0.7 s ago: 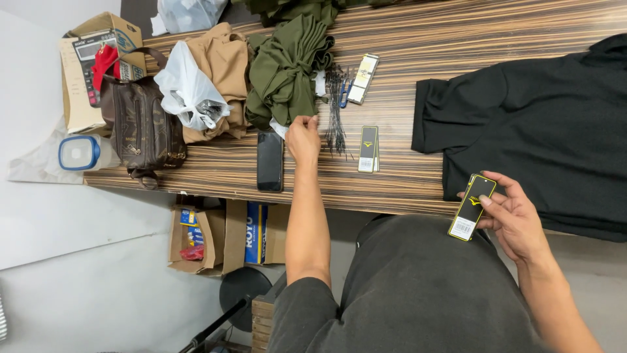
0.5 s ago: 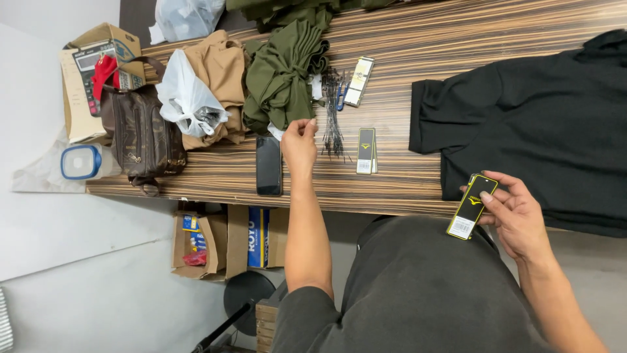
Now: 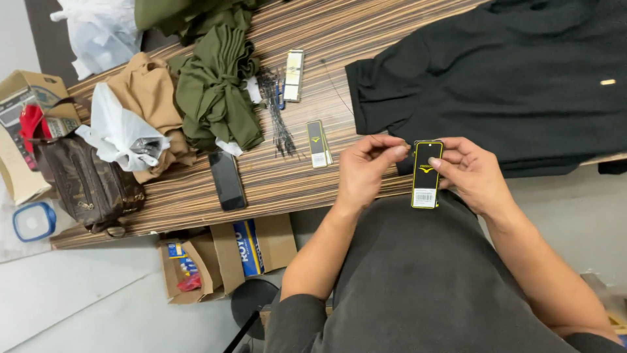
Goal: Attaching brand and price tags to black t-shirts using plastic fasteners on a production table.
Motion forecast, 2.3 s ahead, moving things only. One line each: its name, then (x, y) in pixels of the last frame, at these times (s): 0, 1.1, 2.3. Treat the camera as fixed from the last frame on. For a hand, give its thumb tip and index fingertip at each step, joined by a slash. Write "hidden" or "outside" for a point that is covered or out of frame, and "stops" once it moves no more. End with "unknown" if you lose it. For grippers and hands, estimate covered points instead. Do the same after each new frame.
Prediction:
black and yellow hang tags with barcode: (426, 175) (530, 177) (623, 158)
thin black plastic fastener: (347, 106) hidden (626, 216)
left hand: (405, 149)/(399, 140) (550, 140)/(557, 139) outside
right hand: (434, 162)/(434, 141) (545, 164)/(539, 142) (623, 146)/(617, 122)

